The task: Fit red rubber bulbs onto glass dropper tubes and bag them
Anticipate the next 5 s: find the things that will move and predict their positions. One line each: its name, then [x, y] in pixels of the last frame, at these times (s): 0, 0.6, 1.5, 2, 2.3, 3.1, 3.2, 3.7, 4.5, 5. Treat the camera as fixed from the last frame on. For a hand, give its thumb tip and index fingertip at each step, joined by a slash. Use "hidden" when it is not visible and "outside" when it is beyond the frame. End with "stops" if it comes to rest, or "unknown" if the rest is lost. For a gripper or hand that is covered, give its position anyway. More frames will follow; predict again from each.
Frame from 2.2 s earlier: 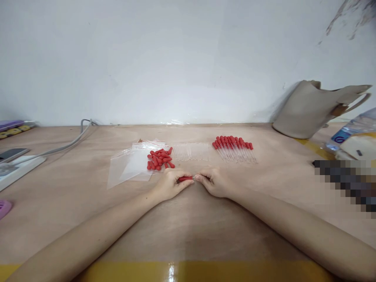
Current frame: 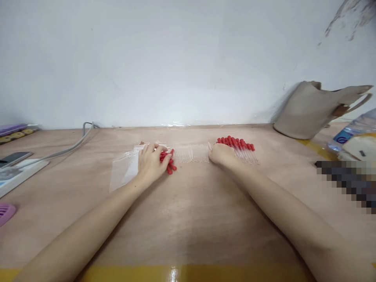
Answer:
red rubber bulb: [172, 152] [171, 154] [189, 169] [188, 171] [189, 174] [191, 172] [191, 173] [191, 176] stops
glass dropper tube: [210, 149] [200, 167] [205, 164] [201, 172] [201, 175] [203, 171] [202, 172] [202, 175] stops
left hand: [170, 155]/[167, 152] [173, 156]/[169, 158] [190, 171]/[194, 169] [191, 173]/[192, 175] [192, 176]/[193, 177] [193, 174]/[196, 171] [193, 176]/[196, 172] [195, 179]/[196, 175] stops
right hand: [212, 152]/[213, 153] [209, 169]/[201, 164] [211, 167]/[205, 165] [206, 175]/[201, 173] [205, 175]/[199, 176] [209, 172]/[207, 172] [210, 173]/[206, 174] [207, 176]/[203, 178] [204, 177]/[204, 178] [204, 177]/[203, 178]

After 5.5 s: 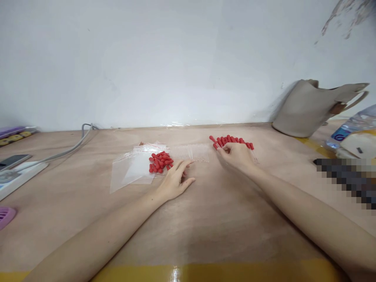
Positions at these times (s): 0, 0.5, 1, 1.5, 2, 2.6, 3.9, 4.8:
red rubber bulb: [212, 139] [229, 140] hidden hidden hidden hidden hidden hidden
red rubber bulb: hidden hidden hidden [162, 155] [162, 156] [191, 176] stops
glass dropper tube: hidden hidden hidden [213, 151] [208, 162] [207, 166] [204, 176] [204, 174]
left hand: [193, 178]/[195, 162] [193, 179]/[196, 167] [193, 179]/[196, 175] [169, 153]/[166, 153] [171, 154]/[166, 156] [193, 178]/[193, 171] [194, 177]/[197, 178] [196, 178]/[196, 176]
right hand: [219, 149]/[223, 156] [228, 146]/[232, 153] [210, 153]/[213, 154] [213, 153]/[215, 153] [214, 165]/[211, 165] [213, 168]/[210, 169] [208, 177]/[200, 175] [209, 176]/[207, 177]

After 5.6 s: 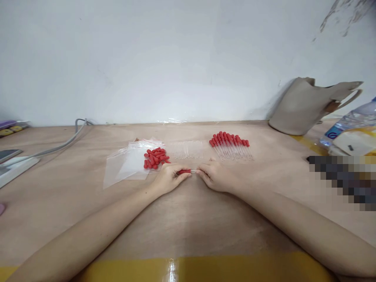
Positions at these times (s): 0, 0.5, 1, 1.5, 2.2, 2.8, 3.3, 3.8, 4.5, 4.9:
red rubber bulb: [184, 172] [208, 139] [208, 142] [204, 142] stops
glass dropper tube: [196, 171] [213, 150] hidden hidden hidden [207, 153] stops
red rubber bulb: hidden hidden hidden hidden [160, 157] [186, 169] [189, 170] [187, 167] [185, 172] [186, 174]
glass dropper tube: hidden hidden hidden hidden [201, 144] [205, 158] [203, 163] [199, 168] [199, 171] [199, 174]
left hand: [190, 174]/[192, 172] [189, 173]/[192, 166] [189, 174]/[191, 171] [189, 174]/[192, 172] [166, 157]/[163, 160] [183, 169]/[182, 168] [190, 171]/[191, 171] [190, 169]/[190, 170] [190, 175]/[192, 172] [191, 178]/[192, 174]
right hand: [198, 172]/[200, 177] [214, 148]/[218, 154] [210, 148]/[214, 151] [203, 147]/[205, 148] [202, 145]/[204, 148] [211, 163]/[206, 160] [207, 167]/[203, 166] [203, 173]/[199, 171] [204, 172]/[202, 172] [203, 173]/[202, 176]

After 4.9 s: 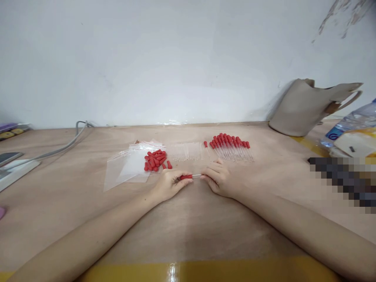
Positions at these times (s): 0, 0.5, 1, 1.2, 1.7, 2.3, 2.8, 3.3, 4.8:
red rubber bulb: [187, 176] [187, 176] [210, 139] [209, 140] [208, 143] stops
glass dropper tube: [200, 175] [197, 176] [217, 149] [213, 148] hidden hidden hidden hidden hidden
red rubber bulb: [169, 164] [169, 164] [169, 164] [169, 164] [169, 164] [169, 164] [170, 163] [188, 179] [187, 173]
glass dropper tube: hidden hidden hidden hidden hidden hidden [202, 153] [206, 143] [199, 173]
left hand: [192, 179]/[193, 176] [191, 179]/[193, 177] [190, 176]/[191, 167] [190, 176]/[192, 171] [190, 177]/[191, 174] [176, 166]/[166, 165] [177, 164]/[169, 166] [189, 181]/[191, 176] [191, 175]/[193, 174]
right hand: [204, 175]/[203, 177] [200, 176]/[200, 179] [216, 149]/[218, 156] [213, 146]/[217, 152] [203, 147]/[209, 152] [205, 147]/[208, 147] [205, 151]/[206, 149] [206, 146]/[208, 148] [204, 172]/[202, 173]

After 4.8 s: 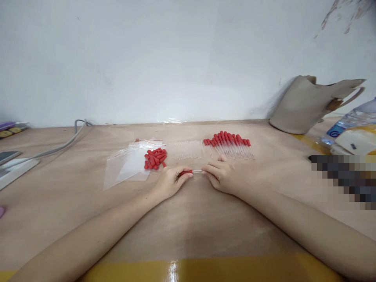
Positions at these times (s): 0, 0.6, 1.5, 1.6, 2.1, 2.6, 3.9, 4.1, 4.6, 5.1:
red rubber bulb: [187, 172] [187, 173] [187, 173] [187, 174] [208, 136] stops
glass dropper tube: [200, 171] [199, 172] [197, 173] [197, 174] [216, 148] hidden hidden hidden hidden hidden
red rubber bulb: [164, 165] [164, 165] [164, 165] [164, 165] [164, 165] [164, 165] [187, 174] [188, 172] [187, 166] [189, 172]
glass dropper tube: hidden hidden hidden hidden hidden hidden [206, 160] [204, 165] [200, 167] [201, 171]
right hand: [205, 171]/[202, 172] [205, 172]/[203, 174] [201, 172]/[202, 179] [201, 173]/[203, 181] [217, 149]/[218, 154] [210, 146]/[215, 149] [214, 164]/[209, 164] [210, 167]/[206, 166] [205, 172]/[201, 171] [205, 171]/[201, 173]

